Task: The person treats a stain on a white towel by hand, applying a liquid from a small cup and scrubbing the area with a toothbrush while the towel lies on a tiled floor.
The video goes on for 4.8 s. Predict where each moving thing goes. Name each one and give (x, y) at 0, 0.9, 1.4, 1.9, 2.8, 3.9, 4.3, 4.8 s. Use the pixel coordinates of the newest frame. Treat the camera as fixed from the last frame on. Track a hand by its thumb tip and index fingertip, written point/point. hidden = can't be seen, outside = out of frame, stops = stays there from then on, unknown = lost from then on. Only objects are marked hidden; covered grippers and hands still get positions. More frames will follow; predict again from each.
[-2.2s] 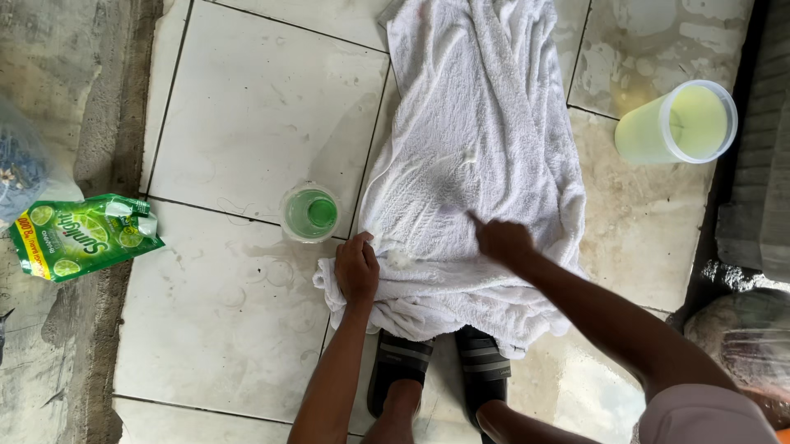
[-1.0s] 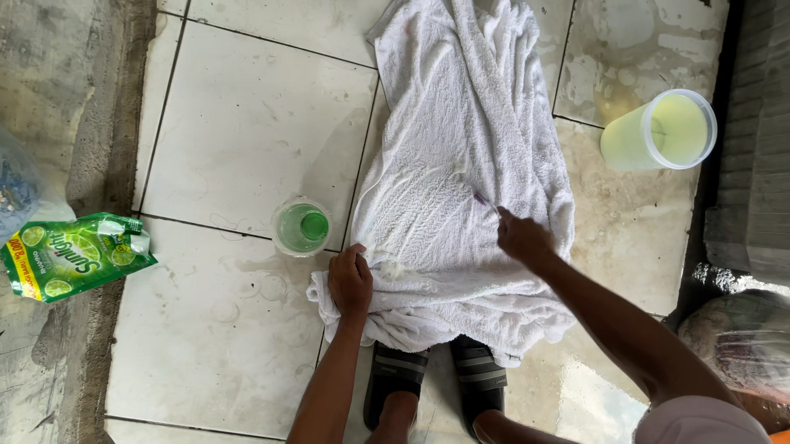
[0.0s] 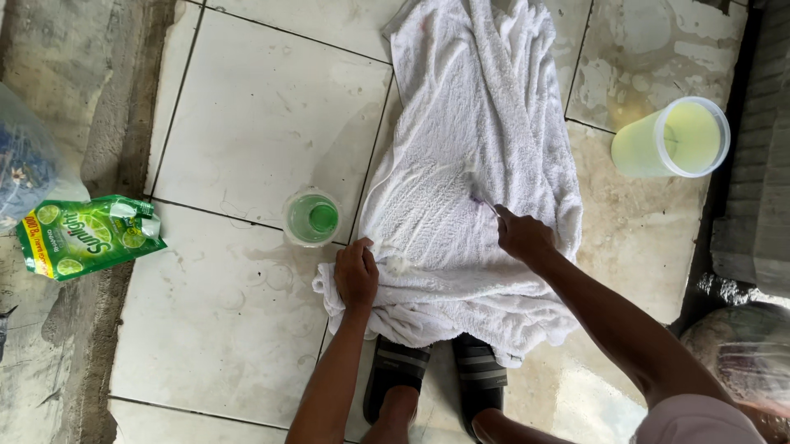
toothbrush with purple head: (491, 207) (441, 247) (423, 258) (411, 240) (458, 188) (428, 191) (395, 230) (409, 207)
right hand: (498, 221)/(496, 212) (460, 268)/(439, 243) (441, 277)/(425, 259) (428, 266)/(415, 244) (463, 219)/(461, 197) (437, 225)/(428, 200) (420, 246)/(396, 229) (426, 236)/(425, 224)

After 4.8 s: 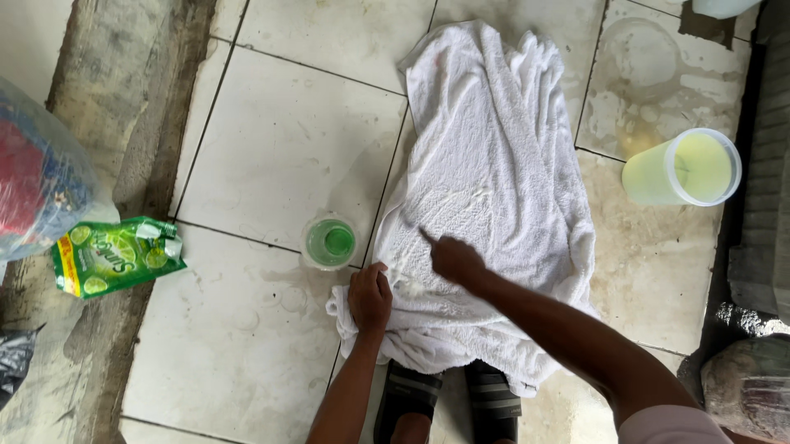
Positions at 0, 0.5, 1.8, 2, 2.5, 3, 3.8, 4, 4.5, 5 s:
toothbrush with purple head: (421, 231) (426, 224) (441, 205) (434, 214) (436, 206) (454, 197) (426, 271) (473, 234) (480, 244) (448, 279)
left hand: (376, 271)/(386, 269) (375, 271)/(384, 269) (377, 267)/(369, 255) (377, 263)/(367, 256) (371, 264)/(368, 266) stops
right hand: (438, 259)/(437, 247) (438, 253)/(441, 246) (448, 233)/(439, 207) (439, 244)/(440, 231) (446, 232)/(438, 212) (463, 223)/(453, 202) (446, 305)/(424, 271) (492, 257)/(495, 257) (492, 266)/(494, 262) (470, 306)/(446, 280)

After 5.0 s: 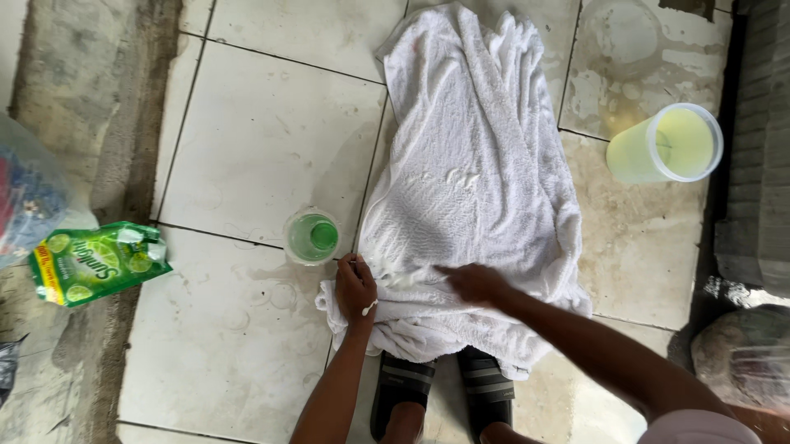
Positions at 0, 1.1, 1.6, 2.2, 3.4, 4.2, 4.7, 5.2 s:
white towel: (468, 197) (465, 205) (471, 205) (451, 219) (463, 222) stops
toothbrush with purple head: (434, 268) (558, 227) (579, 231) (590, 242) (601, 239) (481, 263) (493, 261) (502, 242)
left hand: (358, 258)/(356, 257) (370, 257)/(324, 251) (369, 221)/(368, 220) (443, 275)/(438, 263) (438, 310)/(414, 321) (439, 248)/(445, 237) (440, 241)/(441, 243) (491, 264)/(490, 270)
right hand: (458, 293)/(433, 268) (553, 236)/(557, 244) (548, 259)/(561, 264) (565, 262)/(579, 270) (569, 262)/(583, 267) (487, 289)/(496, 292) (492, 287)/(505, 292) (487, 273)/(501, 278)

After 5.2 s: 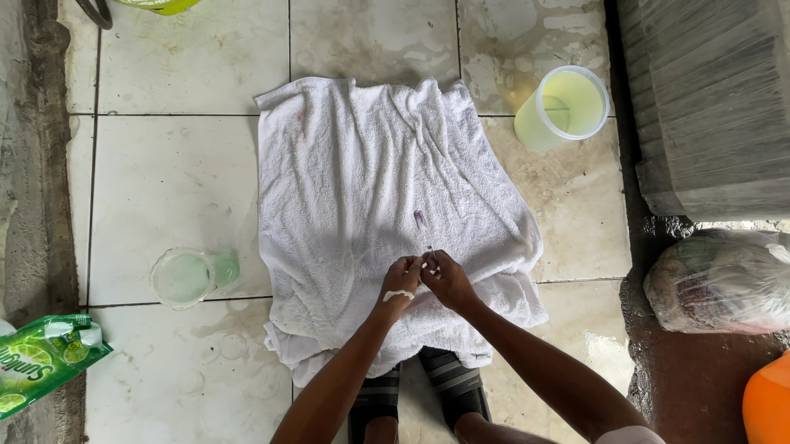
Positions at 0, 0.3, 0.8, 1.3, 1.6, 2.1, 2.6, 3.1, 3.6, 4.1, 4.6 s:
white towel: (390, 227) (390, 227) (390, 227) (390, 227) (390, 227) (390, 227) (406, 243) (405, 245) (410, 254) (420, 263) (418, 266)
toothbrush with purple head: (425, 237) (418, 248) (606, 236) (418, 236) (414, 253) (406, 257) (462, 251) (442, 217) (432, 209) (434, 249) (393, 205)
left hand: (420, 260)/(423, 266) (418, 264)/(417, 270) (403, 281)/(406, 279) (379, 267)/(381, 263) (364, 276)/(364, 274) (346, 264)/(341, 256) (367, 286)/(359, 281) (340, 291)/(323, 299) (355, 254)/(343, 244) (353, 298)/(333, 304) (359, 281)/(328, 236)
right hand: (418, 270)/(432, 272) (417, 272)/(425, 273) (552, 227)/(546, 233) (419, 265)/(431, 260) (420, 276)/(433, 269) (427, 272)/(432, 271) (465, 280)/(473, 278) (445, 247)/(457, 246) (428, 235)/(443, 231) (443, 274)/(449, 273) (399, 232)/(410, 227)

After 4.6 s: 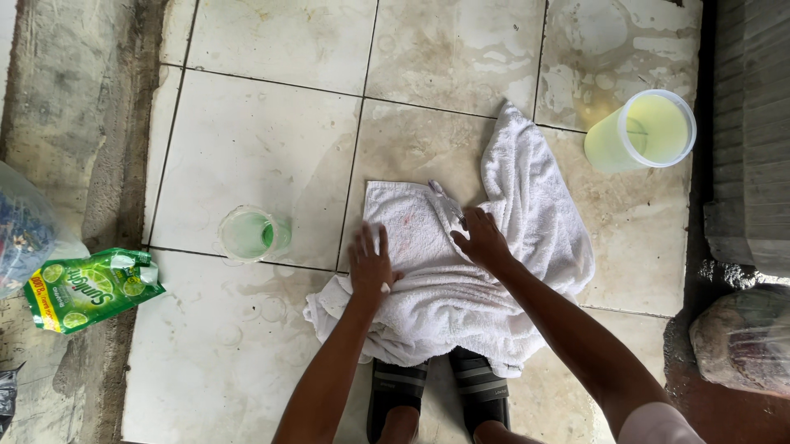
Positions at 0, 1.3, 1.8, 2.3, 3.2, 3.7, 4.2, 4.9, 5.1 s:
toothbrush with purple head: (452, 207) (428, 245) (419, 242) (422, 217) (432, 210) (414, 243) (429, 214) (399, 233) (358, 241)
left hand: (404, 276)/(382, 226) (391, 191)/(375, 182) (401, 263)/(371, 217) (399, 270)/(363, 221) (402, 272)/(367, 220) (389, 251)/(365, 218) (404, 274)/(369, 222) (324, 252)/(286, 267) (295, 229)/(220, 250)
right hand: (452, 234)/(465, 232) (437, 258)/(450, 269) (434, 254)/(431, 246) (433, 232)/(425, 221) (438, 225)/(433, 217) (422, 258)/(415, 250) (439, 234)/(438, 221) (416, 256)/(409, 241) (389, 268)/(377, 249)

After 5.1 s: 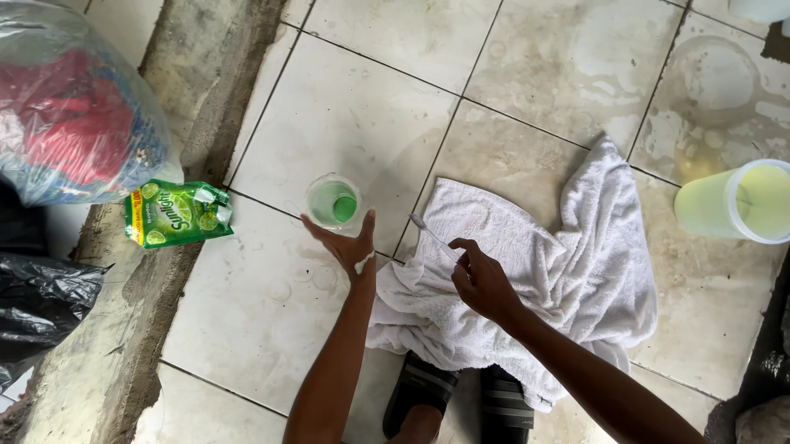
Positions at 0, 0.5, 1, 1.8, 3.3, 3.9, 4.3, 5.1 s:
toothbrush with purple head: (434, 237) (429, 233) (446, 248) (505, 231) (502, 255) (511, 243) (494, 253) (506, 250)
small clear plastic cup of green liquid: (336, 203) (414, 229) (437, 235) (367, 211) stops
left hand: (373, 209)/(300, 211) (428, 236)/(411, 215) (442, 239)/(441, 224) (395, 239)/(340, 233) (451, 280)/(435, 226) (462, 278)/(440, 225) (459, 281)/(439, 226) (455, 279)/(439, 224)
right hand: (459, 271)/(451, 249) (445, 258)/(441, 240) (452, 265)/(449, 259) (522, 250)/(514, 239) (513, 269)/(506, 260) (522, 263)/(512, 250) (504, 282)/(506, 282) (513, 272)/(525, 279)

